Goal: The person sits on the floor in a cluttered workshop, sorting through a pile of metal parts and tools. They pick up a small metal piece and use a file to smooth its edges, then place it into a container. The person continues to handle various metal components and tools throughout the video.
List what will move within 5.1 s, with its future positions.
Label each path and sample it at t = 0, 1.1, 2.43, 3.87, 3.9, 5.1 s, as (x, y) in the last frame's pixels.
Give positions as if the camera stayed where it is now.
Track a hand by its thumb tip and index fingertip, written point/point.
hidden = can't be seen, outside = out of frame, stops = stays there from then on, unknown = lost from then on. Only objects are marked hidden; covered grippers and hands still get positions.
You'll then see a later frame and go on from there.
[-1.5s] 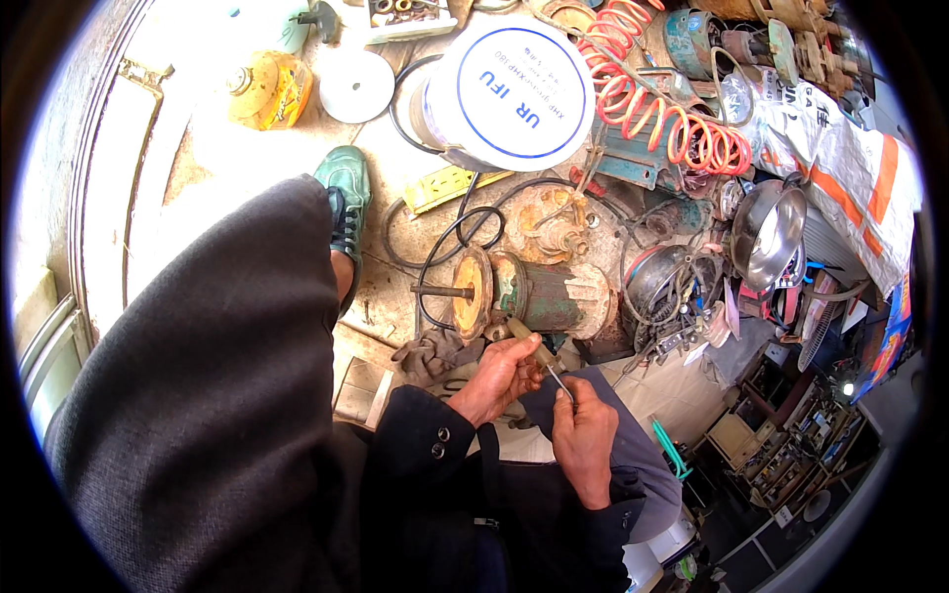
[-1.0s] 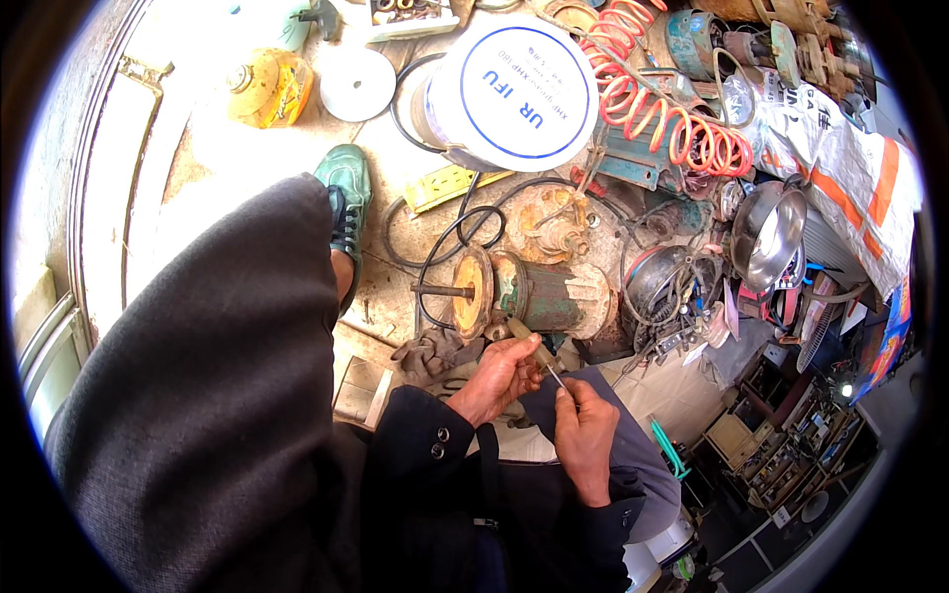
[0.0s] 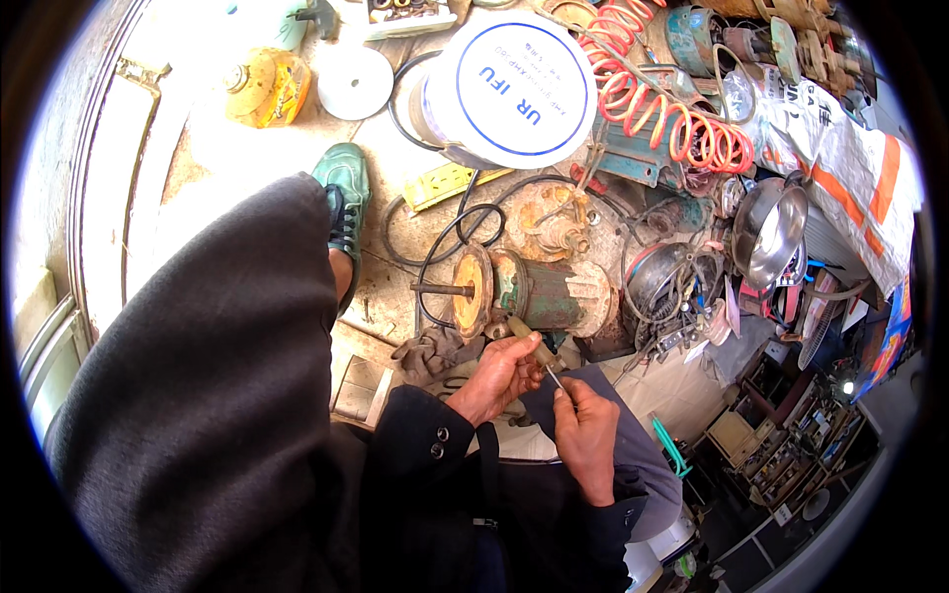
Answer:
thin metal hook rod with loop handle: (556, 380) (596, 391) (604, 382) (510, 320) (509, 320) (500, 305)
tan cylindrical tube piece: (531, 341) (526, 340) (522, 339) (498, 329) (498, 329) (506, 335)
left hand: (535, 332)/(535, 352) (524, 326)/(532, 342) (518, 322)/(528, 340) (516, 342)/(528, 343) (516, 342)/(528, 343) (530, 338)/(510, 300)
right hand: (563, 390)/(561, 385) (625, 425)/(621, 421) (631, 419)/(627, 416) (546, 354)/(542, 343) (544, 354)/(540, 343) (539, 339)/(535, 323)

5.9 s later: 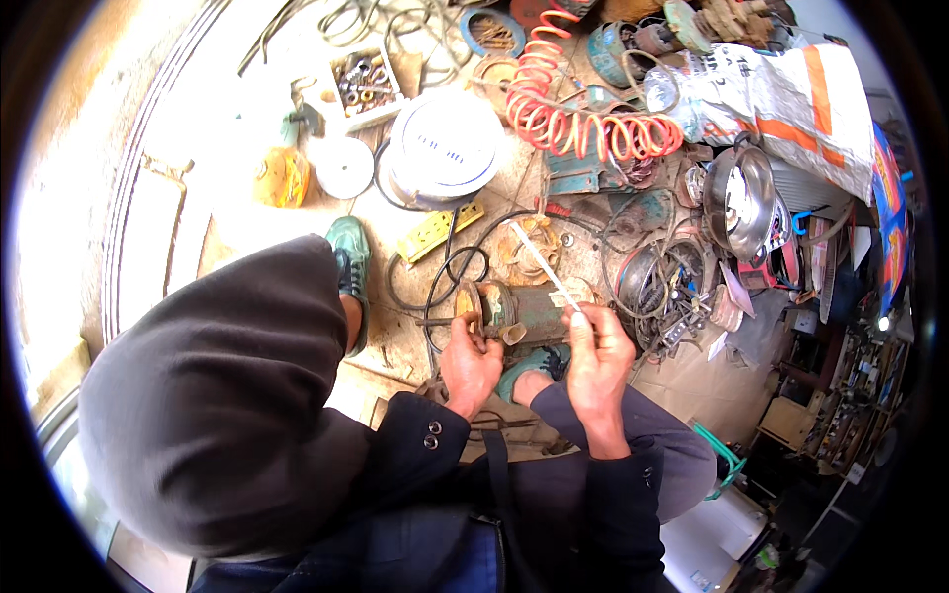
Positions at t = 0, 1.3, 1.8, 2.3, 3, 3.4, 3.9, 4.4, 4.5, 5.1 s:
thin metal hook rod with loop handle: (550, 274) (618, 318) (612, 318) (608, 313) (604, 310) (601, 309) (598, 309) (596, 306) (584, 303) (616, 312)
left hand: (491, 340)/(476, 318) (589, 376)/(599, 365) (576, 371)/(590, 364) (574, 369)/(589, 366) (572, 365)/(586, 362) (571, 364)/(585, 362) (566, 363)/(578, 357) (565, 363)/(573, 357) (558, 360)/(566, 355) (621, 369)/(617, 333)
right hand: (576, 316)/(572, 311) (581, 398)/(568, 405) (578, 400)/(572, 401) (572, 396)/(571, 393) (567, 393)/(565, 395) (565, 389)/(565, 398) (560, 388)/(557, 395) (551, 388)/(547, 389) (546, 387)/(543, 383) (582, 392)/(572, 381)

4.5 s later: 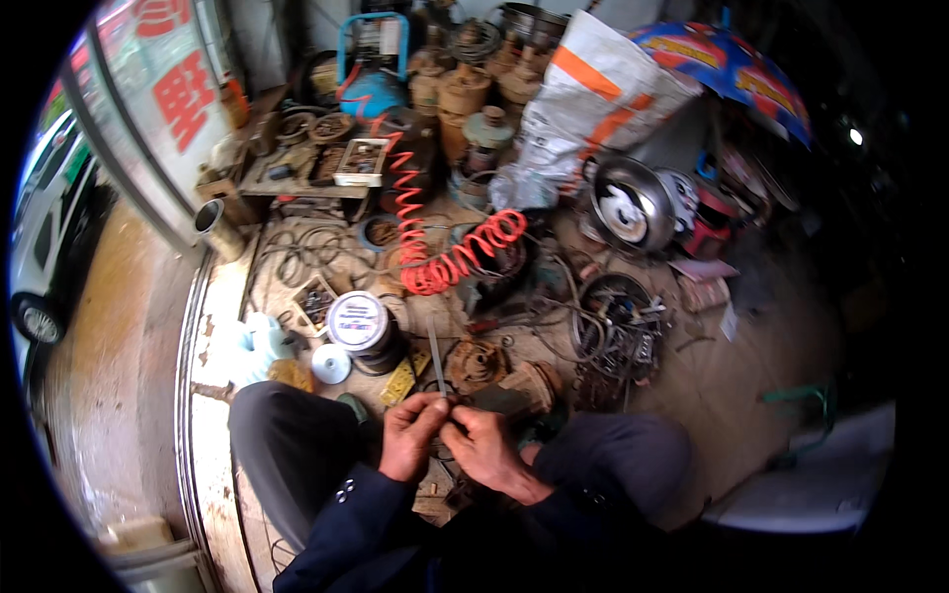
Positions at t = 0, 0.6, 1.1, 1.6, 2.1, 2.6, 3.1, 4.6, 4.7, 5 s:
thin metal hook rod with loop handle: (437, 365) (439, 357) (500, 328) (493, 326) (492, 331) (490, 354) (487, 357) (669, 326) (635, 353) (623, 369)
left hand: (439, 404)/(451, 401) (399, 372)/(404, 360) (365, 311)/(358, 285) (370, 339)/(363, 312) (364, 345)/(359, 318) (365, 347)/(358, 320) (366, 344)/(358, 324) (354, 351)/(357, 322) (346, 350)/(350, 321) (342, 350)/(347, 320)
right hand: (441, 422)/(447, 424) (450, 411)/(447, 410) (514, 391)/(496, 397) (508, 392)/(488, 399) (505, 395)/(483, 401) (491, 403)/(471, 398) (487, 403)/(470, 400) (681, 350)/(672, 356) (648, 369)/(642, 375) (631, 383)/(624, 389)

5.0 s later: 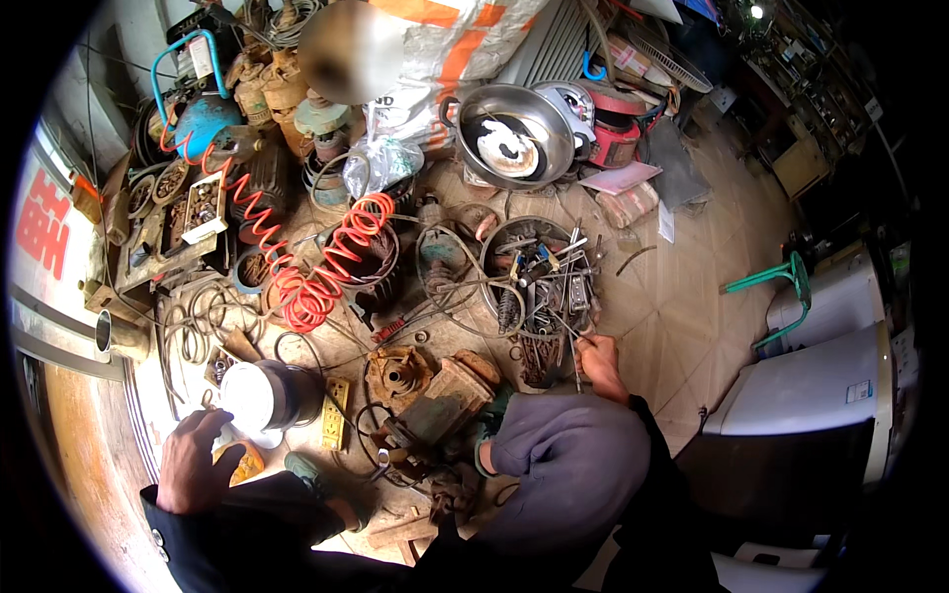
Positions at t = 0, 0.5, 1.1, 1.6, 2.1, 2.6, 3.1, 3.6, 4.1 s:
thin metal hook rod with loop handle: (564, 326) (572, 296) hidden hidden hidden hidden hidden hidden hidden
round metal basin of tools: (534, 270) (534, 270) (534, 270) (534, 270) (534, 270) (534, 270) (537, 264) (541, 239) (541, 239)
left hand: (236, 453)/(226, 420) (234, 452)/(226, 415) (214, 446)/(213, 411) (210, 448)/(203, 415) (200, 456)/(192, 439) (208, 456)/(199, 438) (214, 468)/(203, 449) (213, 461)/(202, 444) (224, 445)/(213, 426)
right hand: (578, 339)/(573, 347) (574, 307)/(575, 315) (589, 398)/(591, 402) (551, 396)/(556, 396) (561, 386)/(567, 393) (551, 353)/(533, 354) (557, 325)/(549, 329) (566, 315)/(563, 317) (556, 364)/(583, 355)

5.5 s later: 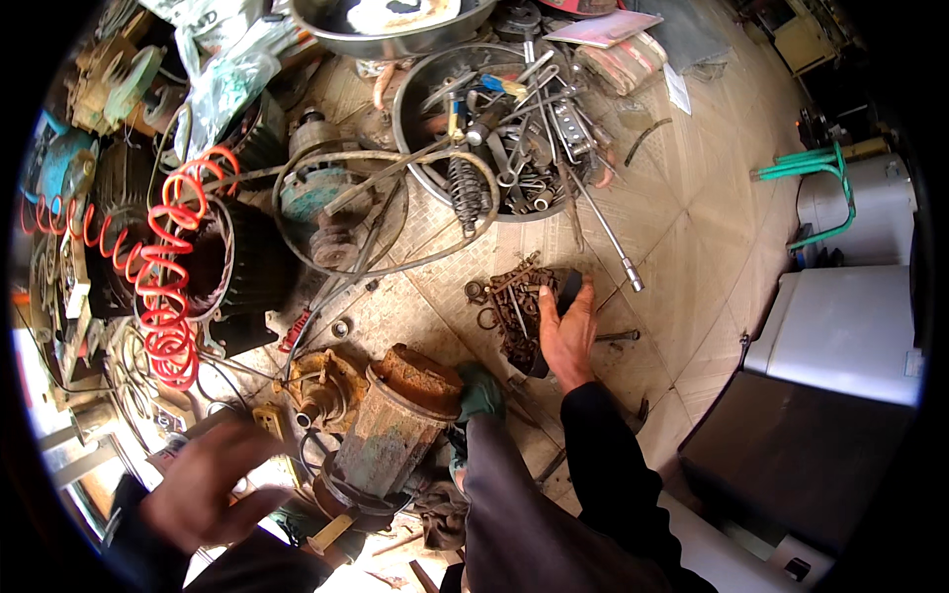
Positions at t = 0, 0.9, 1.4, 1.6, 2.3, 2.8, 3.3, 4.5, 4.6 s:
black tray of rusty bolts: (531, 316) (558, 291) (581, 305) (572, 321) (574, 309) (589, 287) stops
left hand: (284, 479)/(292, 441) (526, 302)/(514, 278) (568, 335)/(557, 304) (592, 358)/(593, 327) (331, 544)/(322, 512) (201, 542)/(192, 517) (214, 533)/(206, 510) stops
right hand: (551, 292)/(591, 278) (559, 295)/(590, 276) (594, 316)/(604, 301) (599, 330)/(599, 328) (606, 302)/(606, 323) (586, 294)/(597, 268) (533, 293)/(531, 277) (536, 334)/(542, 319) (535, 332)/(541, 319)

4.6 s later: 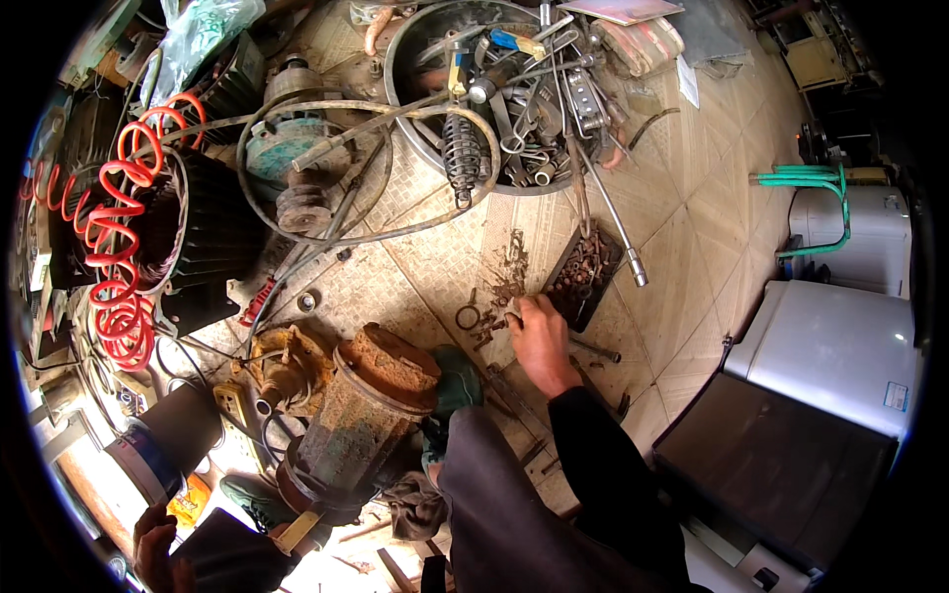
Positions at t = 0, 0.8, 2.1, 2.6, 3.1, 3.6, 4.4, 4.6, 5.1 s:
handful of loose rusty bolts and nuts: (491, 325) (491, 325) (491, 325) (488, 336) (490, 344) (576, 311) hidden hidden hidden
left hand: (181, 543)/(170, 516) (184, 546)/(172, 519) (186, 552)/(174, 524) stops
right hand: (513, 314)/(520, 299) (524, 303)/(525, 294) (547, 280)/(547, 268) (489, 352)/(492, 310) (495, 349)/(496, 335) (565, 311)/(568, 297) (486, 345)/(485, 333) (491, 343)/(492, 332) (508, 363)/(512, 353)

